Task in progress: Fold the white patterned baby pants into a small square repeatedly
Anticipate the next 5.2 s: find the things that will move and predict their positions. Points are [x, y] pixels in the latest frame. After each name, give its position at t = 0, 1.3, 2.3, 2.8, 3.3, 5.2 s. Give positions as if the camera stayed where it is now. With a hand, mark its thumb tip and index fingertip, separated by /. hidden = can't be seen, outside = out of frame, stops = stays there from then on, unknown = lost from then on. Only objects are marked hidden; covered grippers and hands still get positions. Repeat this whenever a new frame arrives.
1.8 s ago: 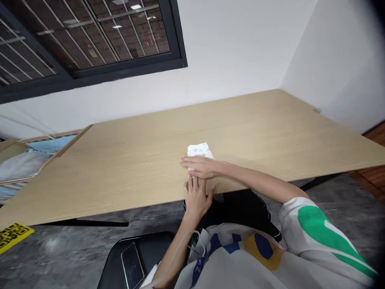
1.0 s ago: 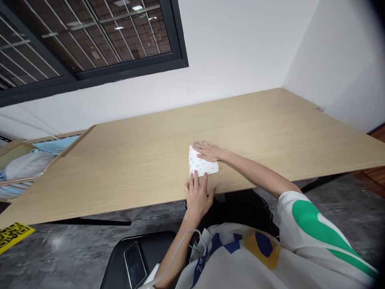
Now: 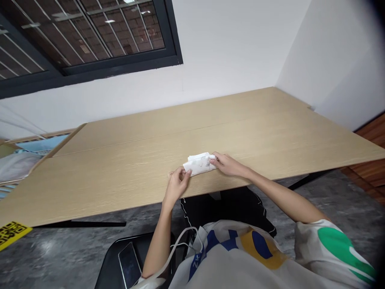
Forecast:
white patterned baby pants: [200, 164] [202, 163] [196, 160] [195, 158] [195, 160] [335, 213]
left hand: [191, 170]/[189, 173] [207, 173]/[195, 155] [194, 169]/[189, 163] [209, 177]/[202, 171] [206, 175]/[200, 164] [339, 205]/[341, 197]
right hand: [210, 160]/[210, 163] [206, 171]/[203, 152] [196, 147]/[197, 143] [191, 170]/[184, 165] [197, 154]/[192, 145] unknown

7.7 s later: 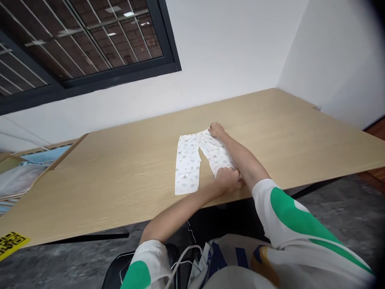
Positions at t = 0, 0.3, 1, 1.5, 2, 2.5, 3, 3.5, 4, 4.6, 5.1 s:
white patterned baby pants: [200, 157] [199, 156] [189, 164] [188, 165] [188, 163] [188, 166] [188, 165] [189, 169] [197, 188] [195, 171] [196, 171]
left hand: [244, 180]/[235, 180] [237, 176]/[235, 179] [180, 190]/[181, 199] [190, 199]/[187, 189] [201, 204]/[196, 198] [201, 204]/[195, 190] [198, 204]/[194, 190] [193, 213]/[199, 199] [191, 232]/[202, 227] [199, 197]/[195, 187] [205, 198]/[199, 192]
right hand: [210, 129]/[210, 129] [210, 129]/[208, 127] [182, 133]/[179, 129] [168, 148]/[167, 145] [177, 201]/[165, 198] [179, 164]/[174, 158] [181, 143]/[179, 137] [191, 187]/[187, 179] [215, 224]/[209, 221] [196, 151]/[195, 153] [185, 199]/[175, 190]

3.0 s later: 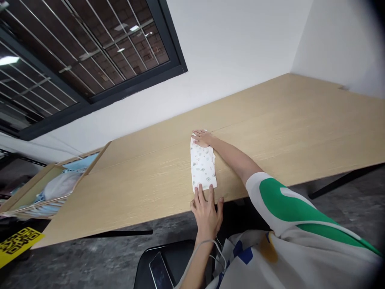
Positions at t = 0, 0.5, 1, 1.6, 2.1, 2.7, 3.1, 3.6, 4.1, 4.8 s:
white patterned baby pants: [203, 162] [205, 165] [215, 182] [211, 166] [212, 166] [212, 167] [211, 165] [219, 176] [220, 175] [216, 172]
left hand: [217, 199]/[211, 185] [213, 207]/[217, 193] [214, 225]/[224, 219] [217, 191]/[212, 182] [223, 193]/[216, 187] [224, 193]/[216, 180] [209, 186]/[209, 182] [212, 194]/[214, 193] [212, 185]/[210, 186] [222, 180]/[215, 167]
right hand: [194, 141]/[191, 135] [209, 181]/[203, 175] [236, 216]/[231, 214] [210, 147]/[209, 149] [204, 194]/[193, 185] [205, 162]/[198, 155] [214, 167]/[211, 162] [239, 192]/[228, 186] [233, 172]/[234, 174] [223, 176]/[215, 163]

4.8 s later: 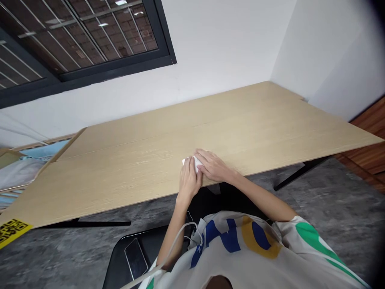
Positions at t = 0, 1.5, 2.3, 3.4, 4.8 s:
white patterned baby pants: [194, 163] [199, 163] [198, 158] [187, 150] [291, 182]
left hand: [198, 170]/[194, 159] [198, 173]/[192, 160] [188, 163]/[189, 157] [202, 166]/[194, 163] [279, 187]/[272, 181]
right hand: [199, 166]/[194, 155] [208, 169]/[198, 154] [207, 159]/[199, 155] [182, 163]/[176, 161] unknown

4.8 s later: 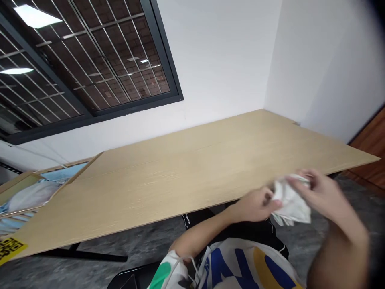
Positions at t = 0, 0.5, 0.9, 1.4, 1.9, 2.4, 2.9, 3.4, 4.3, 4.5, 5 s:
white patterned baby pants: [291, 200] [350, 222] [328, 207] [291, 211] [232, 194] [205, 176] [206, 180] [203, 170] [200, 166] [196, 169] [191, 175]
left hand: [280, 205]/[274, 199] [361, 242]/[365, 216] [347, 220]/[331, 204] [288, 193]/[283, 189] [194, 173]/[199, 170] [175, 157]/[177, 155] [190, 164]/[188, 159] [194, 154]/[191, 151] [228, 182]/[226, 189] [214, 181]/[215, 190] [180, 195]/[181, 204]

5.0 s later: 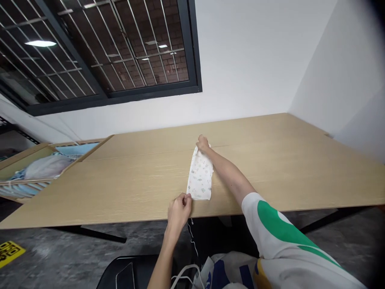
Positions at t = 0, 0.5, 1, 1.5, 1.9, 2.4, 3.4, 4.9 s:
white patterned baby pants: [201, 173] [200, 172] [200, 170] [201, 173] [200, 174] [199, 175] [210, 189] [210, 177]
left hand: [188, 194]/[188, 205] [206, 207]/[202, 194] [208, 210]/[203, 201] [209, 209]/[204, 195] [208, 210]/[203, 196] [211, 213]/[206, 199] [194, 215]/[195, 211] [218, 205]/[214, 194]
right hand: [198, 143]/[197, 139] [179, 172]/[176, 163] [189, 200]/[180, 191] [194, 163]/[191, 157] [196, 153]/[194, 148] [202, 180]/[198, 176] [222, 197]/[217, 194] [201, 183]/[194, 176]

